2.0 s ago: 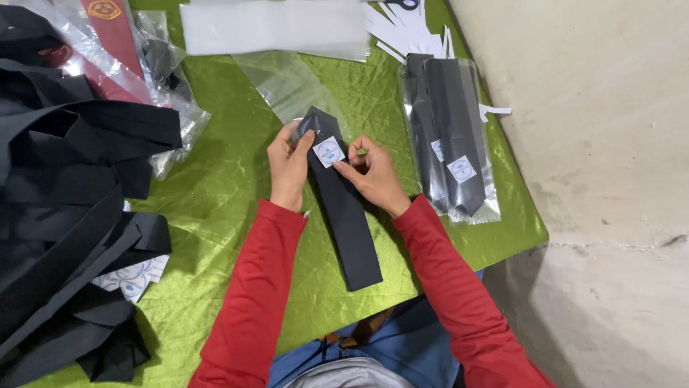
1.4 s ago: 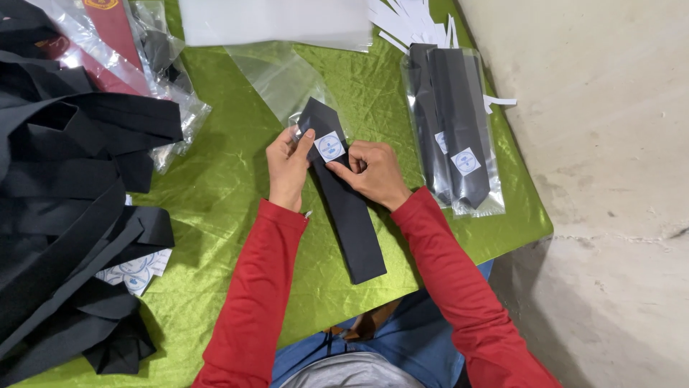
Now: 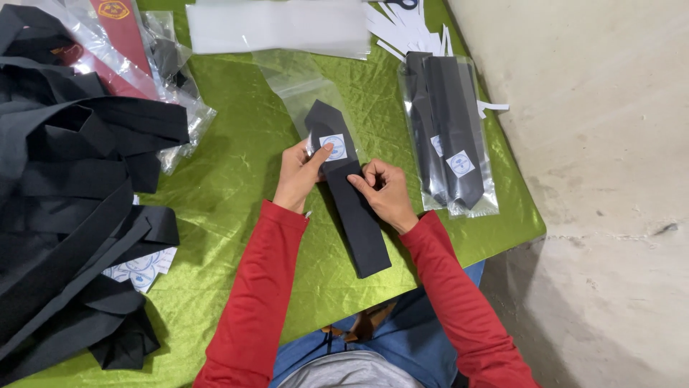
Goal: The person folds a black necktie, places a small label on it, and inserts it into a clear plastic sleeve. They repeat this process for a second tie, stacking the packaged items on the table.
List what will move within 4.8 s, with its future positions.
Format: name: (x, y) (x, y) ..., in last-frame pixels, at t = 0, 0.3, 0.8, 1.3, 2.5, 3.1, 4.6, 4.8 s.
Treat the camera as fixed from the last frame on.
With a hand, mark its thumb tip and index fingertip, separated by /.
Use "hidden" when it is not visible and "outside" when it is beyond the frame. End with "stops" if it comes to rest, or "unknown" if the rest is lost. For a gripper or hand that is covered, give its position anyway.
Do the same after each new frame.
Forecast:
folded black necktie with white label: (348, 190) (342, 188) (341, 195) (339, 189) (339, 186) (340, 176) (339, 166) (339, 166)
clear plastic sleeve: (299, 99) (311, 107) (316, 122) (320, 122) (327, 127) (328, 129) (330, 142) (330, 143)
left hand: (333, 145)/(335, 142) (329, 141)/(331, 144) (334, 172)/(322, 150) (333, 183)/(318, 153) (333, 184)/(317, 159) (337, 186)/(320, 160) (341, 202)/(327, 175) (346, 203)/(331, 174)
right hand: (350, 175)/(372, 187) (346, 194)/(365, 193) (346, 212)/(362, 210) (348, 231)/(363, 220) (346, 275)/(344, 238) (344, 266)/(344, 219) (348, 248)/(361, 202) (349, 247)/(361, 203)

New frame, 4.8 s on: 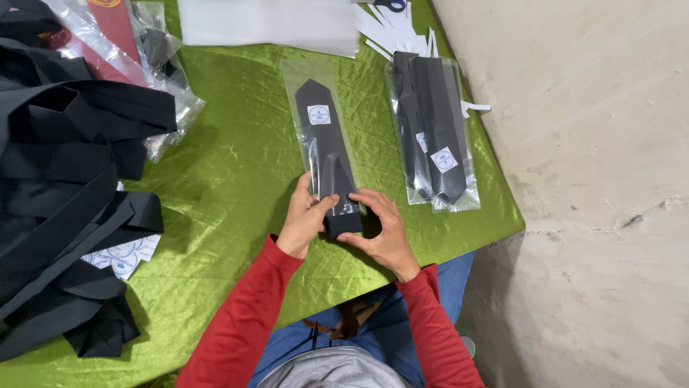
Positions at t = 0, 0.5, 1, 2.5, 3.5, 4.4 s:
folded black necktie with white label: (328, 160) (328, 158) (327, 157) (331, 153) (330, 153) (380, 168)
clear plastic sleeve: (320, 137) (320, 138) (320, 142) (329, 148) (328, 150) (377, 167)
left hand: (335, 197)/(321, 169) (341, 202)/(317, 169) (340, 204)/(317, 175) (348, 215)/(321, 181) (338, 208)/(323, 187) (318, 186)/(296, 133)
right hand: (337, 239)/(350, 196) (338, 239)/(347, 201) (339, 238)/(348, 204) (342, 231)/(352, 210) (351, 224)/(353, 205) (461, 146)/(470, 131)

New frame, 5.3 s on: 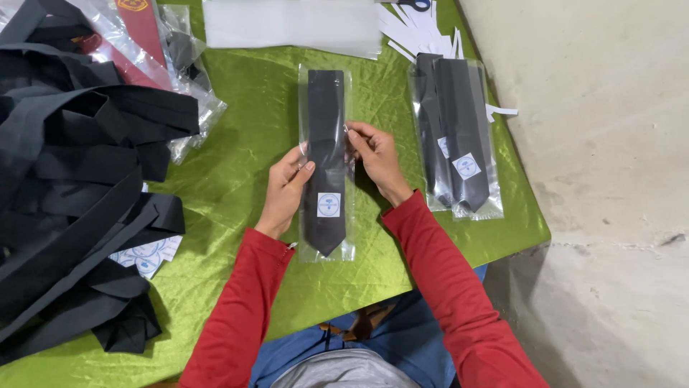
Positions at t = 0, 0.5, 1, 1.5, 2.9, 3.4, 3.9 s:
folded black necktie with white label: (326, 162) (330, 167) (325, 159) (325, 159) (470, 132) (462, 129) (462, 129)
clear plastic sleeve: (326, 164) (331, 171) (325, 162) (326, 162) (471, 135) stops
left hand: (315, 163)/(318, 138) (316, 163)/(311, 133) (298, 152)/(300, 127) (301, 159)/(298, 135) (291, 155)/(301, 143) stops
right hand: (352, 131)/(343, 124) (346, 131)/(339, 129) (341, 140)/(336, 128) (343, 137)/(335, 131) (491, 103)/(493, 96) (420, 148)/(439, 120) (435, 143)/(461, 99)

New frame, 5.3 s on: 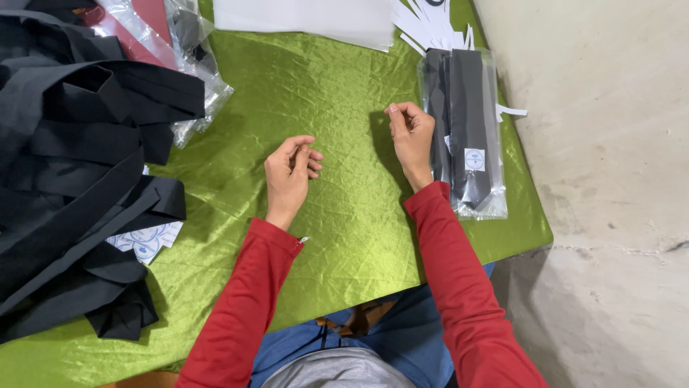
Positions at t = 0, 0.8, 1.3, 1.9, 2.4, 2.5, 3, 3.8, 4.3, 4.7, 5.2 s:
plain black necktie: (81, 239) (81, 239) (221, 174) (344, 116) (387, 89) (391, 82) (403, 88) (355, 74) (358, 90) (355, 133) (351, 145)
right hand: (392, 106)/(385, 113) (393, 105)/(385, 111) (392, 105)/(385, 111) (355, 136)/(349, 147) (395, 101)/(384, 118) (384, 107)/(373, 120) (380, 109)/(364, 125) (327, 215)/(328, 212) (341, 147)/(328, 146) (359, 136)/(350, 129) (358, 135)/(340, 108)

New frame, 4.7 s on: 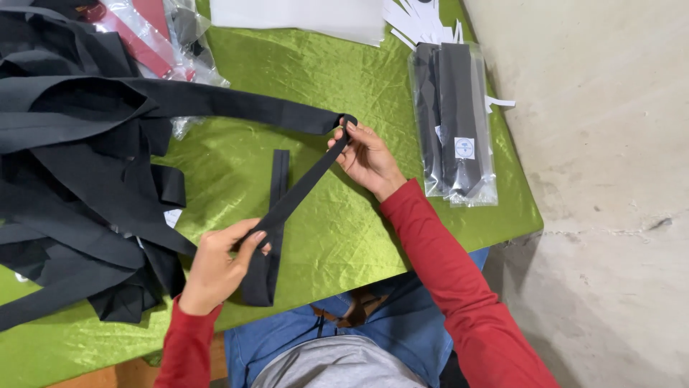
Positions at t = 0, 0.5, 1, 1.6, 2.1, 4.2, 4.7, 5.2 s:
plain black necktie: (342, 124) (338, 135) (308, 75) (399, 99) (311, 154) (253, 210) stops
left hand: (267, 233)/(275, 223) (149, 256)/(153, 244) (280, 206)/(291, 189) (184, 193)/(165, 175) (272, 189)/(285, 175) outside unknown
right hand: (346, 127)/(337, 120) (344, 123)/(326, 99) (335, 140)/(329, 111) (425, 103)/(421, 86) (353, 194)/(334, 196) unknown

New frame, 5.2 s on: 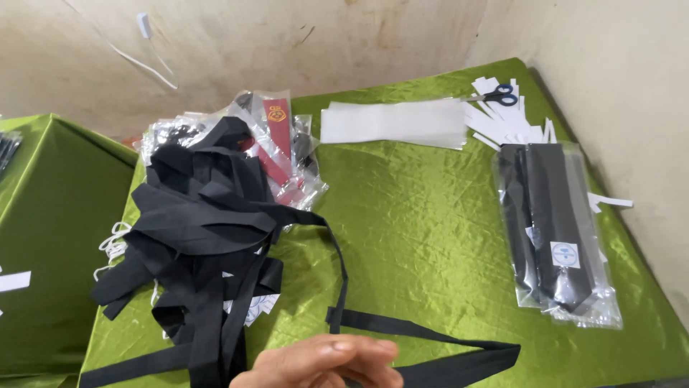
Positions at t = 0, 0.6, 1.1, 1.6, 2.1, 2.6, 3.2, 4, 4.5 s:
plain black necktie: (338, 310) (347, 321) (371, 350) (367, 340) (329, 346) (224, 329) (270, 314) (295, 361) (296, 324)
left hand: (337, 387)/(358, 342) (343, 312)/(323, 289) (341, 310)/(354, 304) (365, 301)/(366, 298) (318, 324)/(315, 334) (208, 338)/(194, 333) (399, 245)/(390, 234) (313, 356)/(307, 342) (299, 321)/(289, 289)

